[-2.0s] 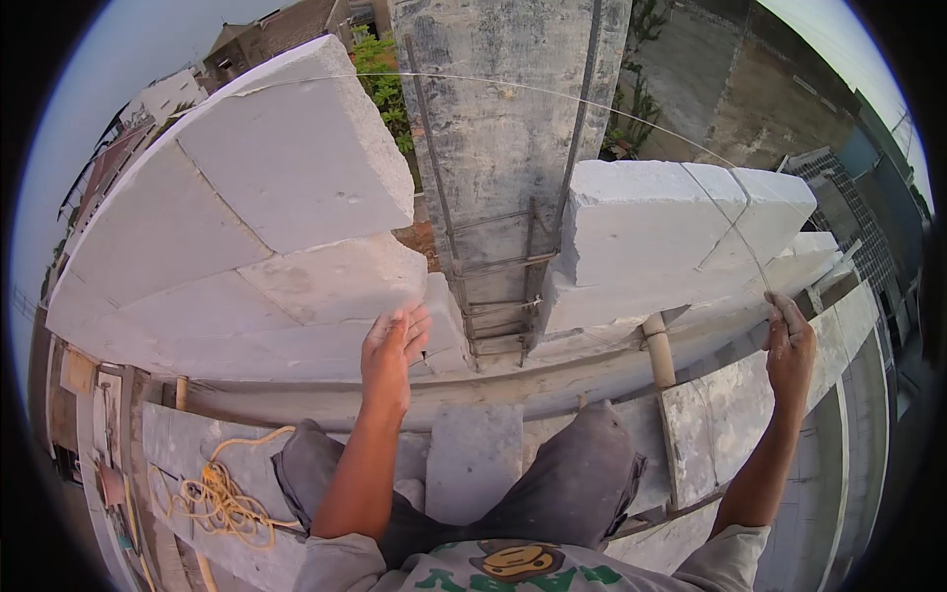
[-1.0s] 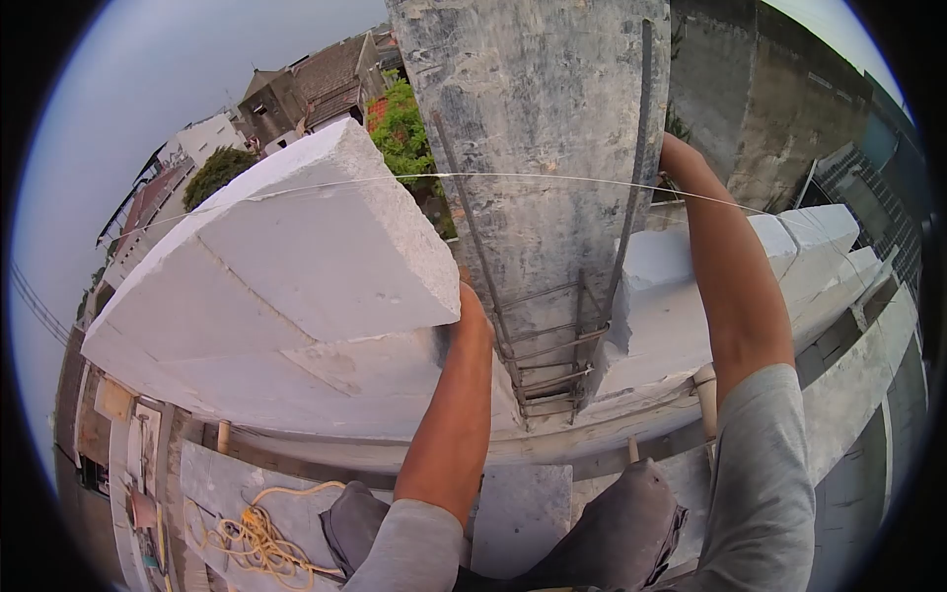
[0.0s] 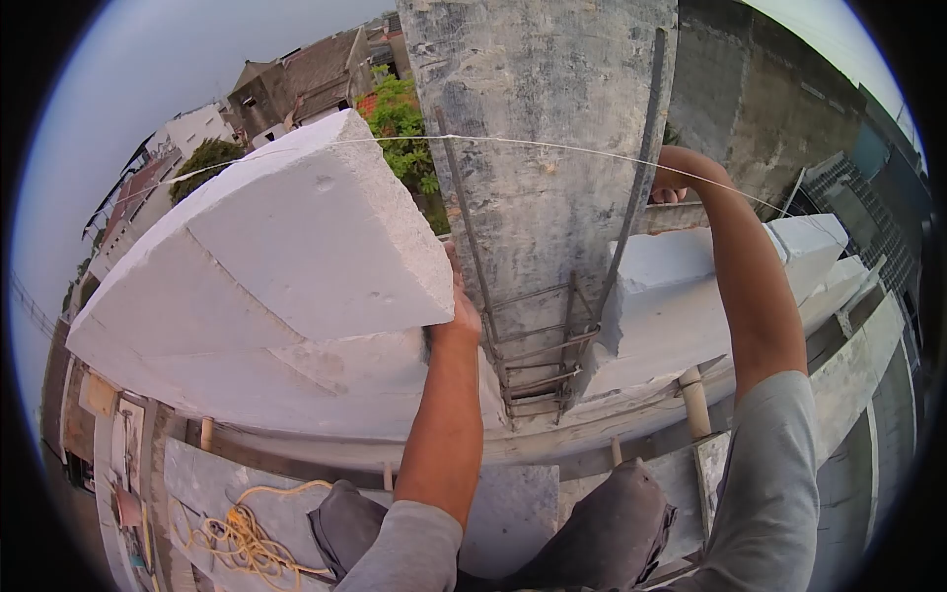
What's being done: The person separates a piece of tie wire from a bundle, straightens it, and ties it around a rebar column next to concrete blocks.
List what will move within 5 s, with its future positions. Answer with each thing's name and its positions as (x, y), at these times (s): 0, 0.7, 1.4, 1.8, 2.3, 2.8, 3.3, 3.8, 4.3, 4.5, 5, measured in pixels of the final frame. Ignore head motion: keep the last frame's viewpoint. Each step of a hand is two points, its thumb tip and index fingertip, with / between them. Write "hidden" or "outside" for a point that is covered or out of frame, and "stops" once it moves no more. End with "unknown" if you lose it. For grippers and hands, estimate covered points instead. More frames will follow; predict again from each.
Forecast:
thin metal tie wire: (658, 206) (651, 219) (735, 280) (699, 251) (694, 277) (388, 375) (369, 383) (361, 380) (353, 347) (360, 344) (672, 361)
left hand: (435, 251)/(442, 236) (455, 280)/(450, 276) (458, 289)/(459, 288) (457, 315)/(465, 313) (413, 381)/(423, 378) (364, 423)/(376, 426) (313, 451)/(321, 455) (300, 441)/(305, 444) (288, 369)/(286, 366) (286, 385)/(274, 373) (198, 61)/(205, 48)
right hand: (648, 189)/(654, 196) (644, 187)/(645, 182) (753, 346)/(749, 319) (708, 290)/(706, 256) (694, 320)/(700, 284) (682, 271)/(685, 251) (661, 240)/(667, 235) (637, 253)/(646, 249) (645, 256)/(656, 254) (645, 254)/(656, 254) (647, 262)/(653, 266)

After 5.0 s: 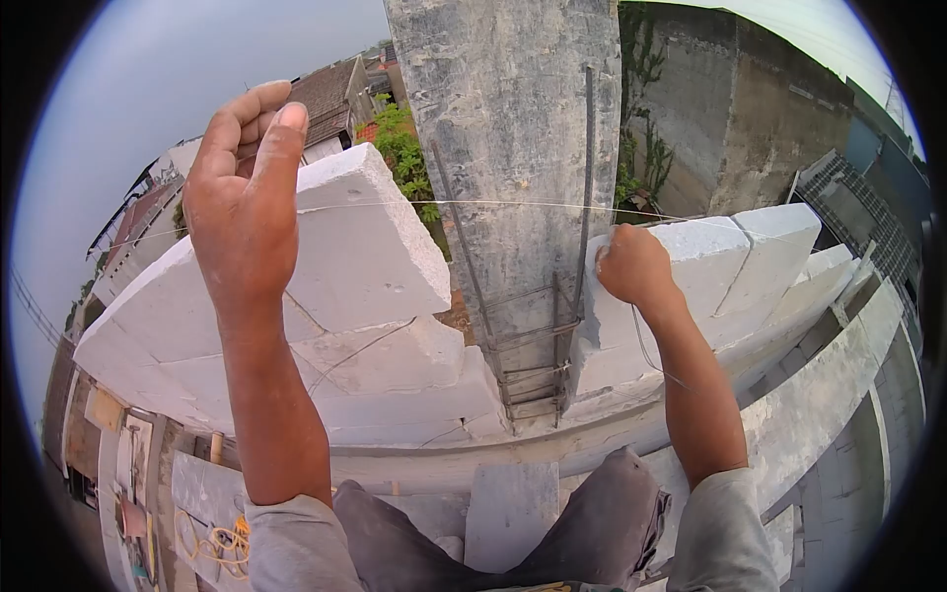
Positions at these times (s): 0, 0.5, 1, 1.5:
thin metal tie wire: (641, 337) (637, 340) (636, 350) (636, 360)
weathered grey formwork board: (511, 141) (523, 151) (517, 156) (511, 162)
left hand: (293, 109)/(281, 96) outside unknown

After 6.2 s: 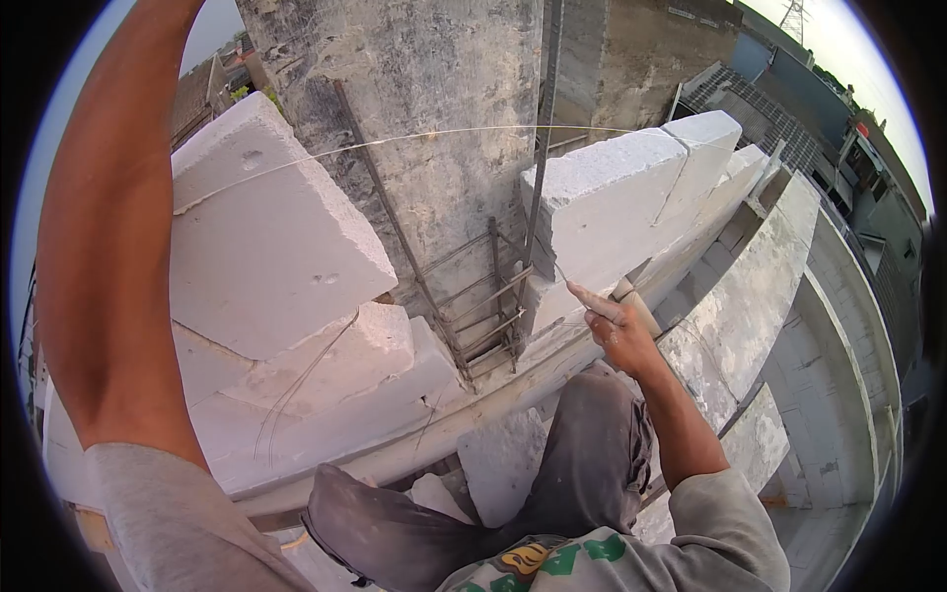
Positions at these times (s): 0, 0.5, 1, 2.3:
thin metal tie wire: hidden (544, 285) hidden (576, 275)

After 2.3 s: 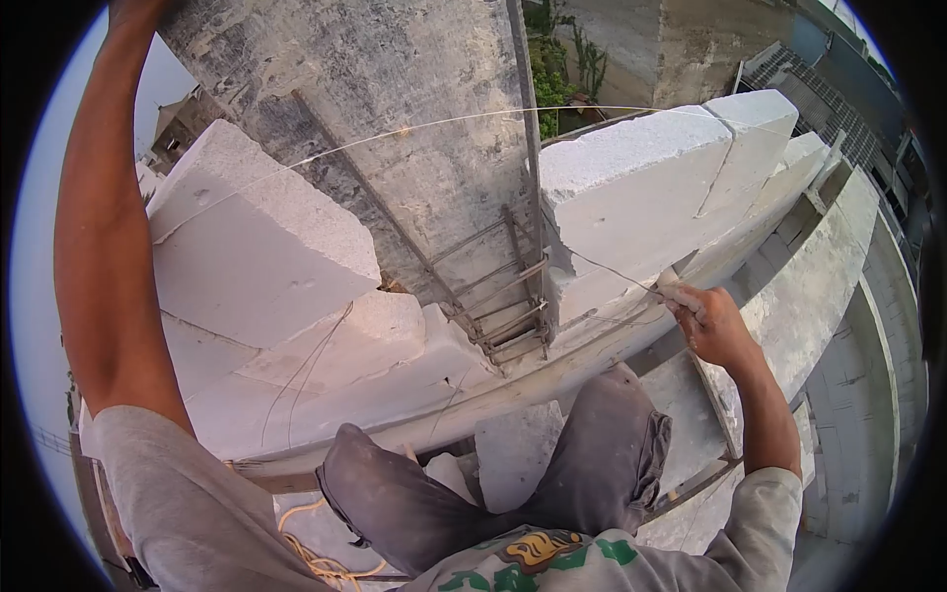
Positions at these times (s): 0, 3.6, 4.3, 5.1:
thin metal tie wire: (607, 268) (630, 250) stops
weathered grey formwork board: (392, 111) hidden (391, 112) (370, 135)

